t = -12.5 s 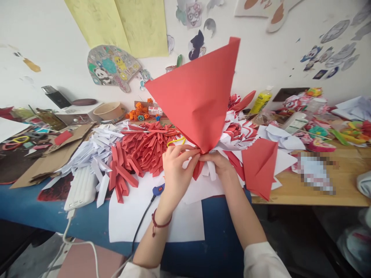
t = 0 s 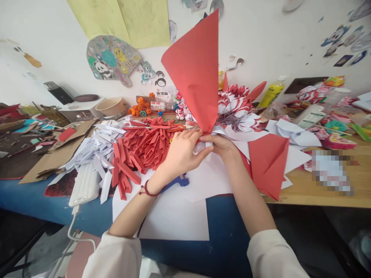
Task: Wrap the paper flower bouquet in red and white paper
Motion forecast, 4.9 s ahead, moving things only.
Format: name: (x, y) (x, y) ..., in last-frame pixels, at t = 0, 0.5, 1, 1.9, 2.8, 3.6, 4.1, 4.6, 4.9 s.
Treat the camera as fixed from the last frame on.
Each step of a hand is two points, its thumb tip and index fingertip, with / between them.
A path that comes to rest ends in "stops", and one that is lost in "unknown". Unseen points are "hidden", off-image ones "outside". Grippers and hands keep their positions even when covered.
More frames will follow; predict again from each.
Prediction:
red wrapping paper sheet: (198, 73) (204, 95) (220, 107) (235, 109) (222, 107) (202, 91) (162, 119) (183, 150) (190, 148)
paper flower bouquet in white wrap: (233, 120) (230, 130) (244, 140) (248, 145) (245, 141) (233, 137) (225, 139) stops
left hand: (210, 148)/(205, 136) (204, 149)/(203, 142) (212, 160)/(211, 150) (212, 157)/(213, 152) (212, 152)/(207, 152) (206, 147)/(203, 147) (177, 153)/(177, 155) (181, 180)/(190, 177) (187, 185)/(193, 192)
right hand: (198, 139)/(190, 124) (198, 141)/(195, 136) (217, 157)/(211, 154) (216, 158)/(214, 161) (216, 158)/(216, 154) (216, 159)/(217, 154) (222, 172)/(222, 166) (192, 183)/(185, 169) (195, 187)/(186, 171)

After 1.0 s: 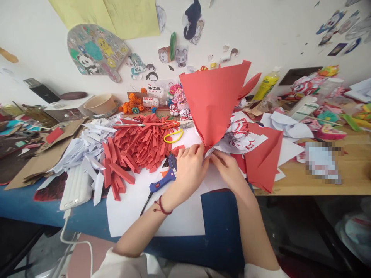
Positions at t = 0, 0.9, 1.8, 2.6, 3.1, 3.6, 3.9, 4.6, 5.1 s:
red wrapping paper sheet: (213, 102) (228, 104) (214, 101) (193, 85) (150, 116) (174, 148) (181, 146) (227, 124) (261, 126)
paper flower bouquet in white wrap: (237, 135) (241, 141) (238, 136) (226, 133) (217, 135) stops
left hand: (206, 157)/(205, 147) (205, 154)/(207, 149) (206, 149)/(201, 149) (199, 144)/(196, 144) (167, 152)/(168, 154) (172, 180)/(182, 176) (178, 184)/(186, 191) (171, 186)/(165, 174) (160, 185)/(160, 170)
right hand: (210, 154)/(205, 151) (210, 154)/(209, 158) (209, 155)/(211, 150) (210, 156)/(211, 151) (215, 169)/(215, 163) (184, 183)/(176, 168) (187, 186)/(178, 171) (214, 186)/(216, 171) (233, 178)/(236, 167)

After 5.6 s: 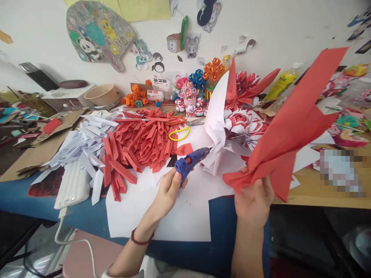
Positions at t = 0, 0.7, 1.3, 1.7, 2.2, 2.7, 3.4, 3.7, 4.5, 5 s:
red wrapping paper sheet: (290, 127) (240, 109) (217, 113) (185, 127) (226, 110) (236, 110) (237, 109) stops
paper flower bouquet in white wrap: (233, 130) (233, 130) (233, 130) (233, 130) (201, 139) (203, 137) stops
blue hot glue gun: (190, 161) (178, 164) (162, 175) (147, 186) (159, 177) (160, 170) stops
left hand: (181, 171)/(187, 183) (170, 176)/(182, 181) (158, 186)/(170, 191) (144, 197)/(160, 193) (157, 187)/(166, 197) (157, 182)/(163, 191) stops
right hand: (257, 178)/(258, 168) (236, 162)/(234, 148) (226, 154)/(220, 147) (206, 168)/(199, 160) (240, 180)/(225, 178) (244, 177)/(229, 176) stops

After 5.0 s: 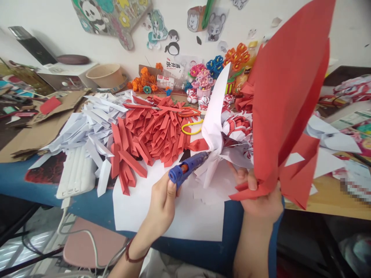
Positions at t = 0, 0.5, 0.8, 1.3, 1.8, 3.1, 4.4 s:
red wrapping paper sheet: (287, 100) (286, 100) (287, 100) (286, 100) (283, 104) (284, 115) (338, 109)
paper flower bouquet in white wrap: (227, 134) (227, 133) (228, 133) (228, 133) (228, 135) (231, 133) (239, 135)
blue hot glue gun: (187, 168) (193, 163) (189, 167) (194, 164) (195, 169) (198, 168) (191, 164)
left hand: (174, 179)/(178, 191) (178, 177)/(183, 188) (175, 178)/(180, 192) (179, 178)/(183, 191) (179, 181)/(184, 194) (181, 183)/(184, 199) (176, 172)/(180, 160)
right hand: (281, 182)/(260, 178) (281, 182)/(260, 177) (280, 181)/(260, 178) (281, 182)/(262, 179) (281, 182)/(261, 181) (284, 183)/(264, 177) (292, 179)/(280, 176)

